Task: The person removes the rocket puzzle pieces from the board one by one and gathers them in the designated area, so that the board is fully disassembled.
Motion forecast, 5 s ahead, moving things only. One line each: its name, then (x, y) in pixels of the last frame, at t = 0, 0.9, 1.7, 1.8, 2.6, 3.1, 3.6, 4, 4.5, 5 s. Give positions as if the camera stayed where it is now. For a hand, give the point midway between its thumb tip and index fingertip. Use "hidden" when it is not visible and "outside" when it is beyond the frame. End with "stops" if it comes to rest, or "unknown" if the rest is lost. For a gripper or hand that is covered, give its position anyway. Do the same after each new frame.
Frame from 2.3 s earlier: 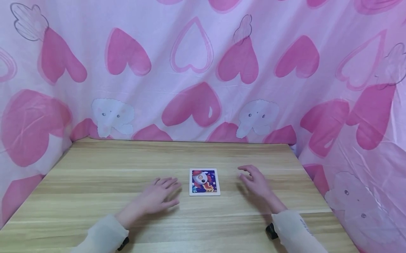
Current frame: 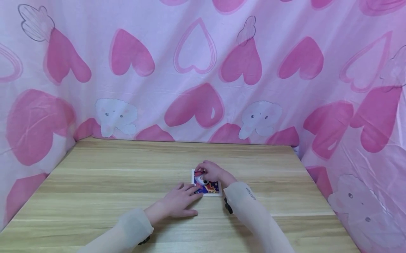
pink-red corner puzzle piece: (198, 174) (198, 174) (198, 174) (198, 174) (198, 174) (198, 174) (198, 173) (199, 173) (202, 171) (212, 171)
right hand: (200, 176) (198, 177) (199, 178) (199, 178) (197, 177) (197, 177) (197, 176) (198, 174) (202, 171) (213, 170)

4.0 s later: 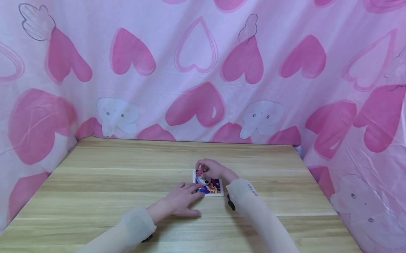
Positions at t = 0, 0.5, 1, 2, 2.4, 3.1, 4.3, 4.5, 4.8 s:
pink-red corner puzzle piece: (200, 172) (203, 171) (213, 171) (230, 176) stops
right hand: (199, 174) (203, 170) (214, 170) (231, 173) (226, 172) (210, 174) stops

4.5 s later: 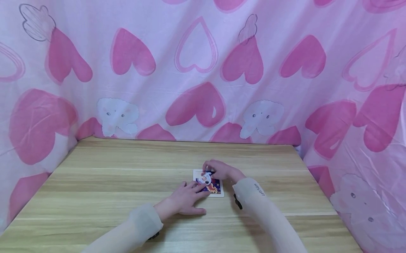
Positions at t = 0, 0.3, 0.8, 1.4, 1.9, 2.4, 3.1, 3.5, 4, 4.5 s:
white, red and blue edge puzzle piece: (207, 175) (207, 174) (209, 173) (216, 171) (231, 173) (243, 176) (247, 177) stops
right hand: (208, 175) (208, 174) (210, 171) (220, 169) (235, 170) (246, 173) (249, 174) (236, 173) (219, 175) (214, 177)

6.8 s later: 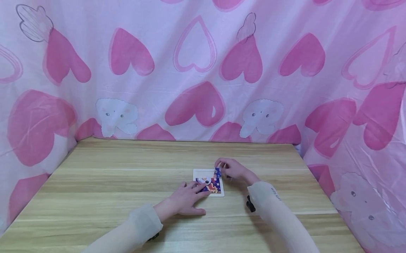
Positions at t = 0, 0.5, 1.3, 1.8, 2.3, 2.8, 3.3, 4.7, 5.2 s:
dark blue corner puzzle piece: (218, 172) (228, 172) (251, 175) (262, 177) (264, 177) (265, 177) hidden (264, 178) (264, 178)
right hand: (219, 170) (229, 169) (252, 171) (263, 173) (265, 174) (265, 173) (247, 172) (207, 178) (206, 179)

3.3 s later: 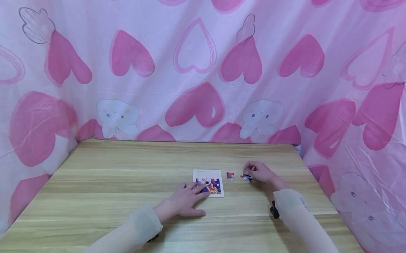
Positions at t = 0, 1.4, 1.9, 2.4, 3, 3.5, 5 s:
blue and pale pink edge puzzle piece: (200, 181) (200, 181) (200, 181) (200, 181) (199, 182) (199, 182) (231, 187)
right hand: (247, 172) (207, 178) (206, 180) (204, 180) (203, 180) (201, 181) (233, 186)

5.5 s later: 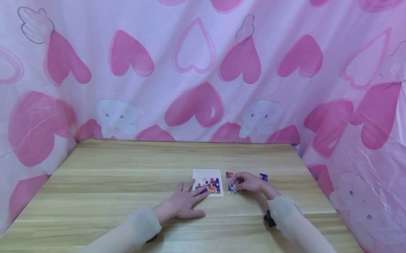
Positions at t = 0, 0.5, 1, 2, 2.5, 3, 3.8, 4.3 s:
white rocket-window puzzle piece: (207, 182) (207, 182) (207, 182) (207, 182) (207, 182) (207, 181) (209, 180) (216, 180)
right hand: (235, 188) (224, 182) (211, 181) (208, 179) (208, 181) (208, 181) (210, 176) (219, 176)

